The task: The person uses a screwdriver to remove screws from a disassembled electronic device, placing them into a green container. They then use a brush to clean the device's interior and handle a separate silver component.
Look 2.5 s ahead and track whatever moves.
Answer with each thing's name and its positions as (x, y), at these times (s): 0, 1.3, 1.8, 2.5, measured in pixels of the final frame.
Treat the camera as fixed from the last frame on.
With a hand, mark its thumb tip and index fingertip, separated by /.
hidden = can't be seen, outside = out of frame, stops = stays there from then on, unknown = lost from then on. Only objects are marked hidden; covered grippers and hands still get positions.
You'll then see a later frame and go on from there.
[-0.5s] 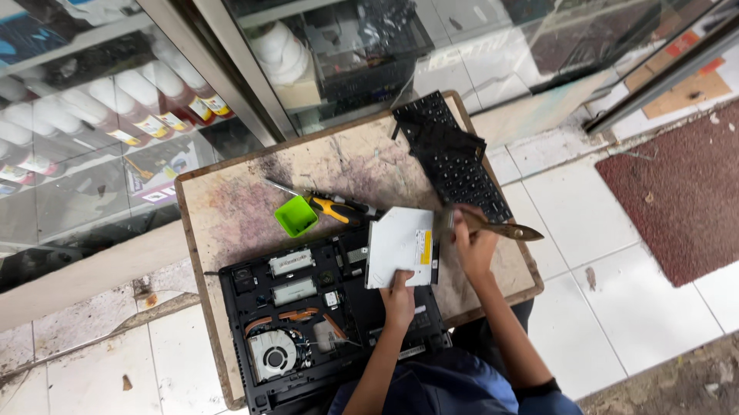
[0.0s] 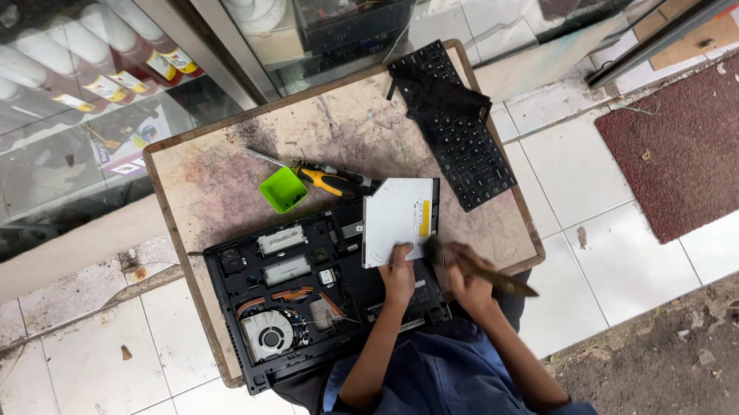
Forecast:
silver optical disc drive: (400, 221) (399, 265) (409, 272) (412, 274)
wooden-handled paintbrush: (478, 270) (488, 265) (467, 269) (462, 263)
left hand: (412, 242)/(392, 223) (328, 261)/(370, 217) (357, 279)/(392, 250) (403, 301)/(401, 272)
right hand: (446, 252)/(442, 248) (452, 256)/(465, 245) (444, 253)/(445, 247) (443, 249)/(449, 251)

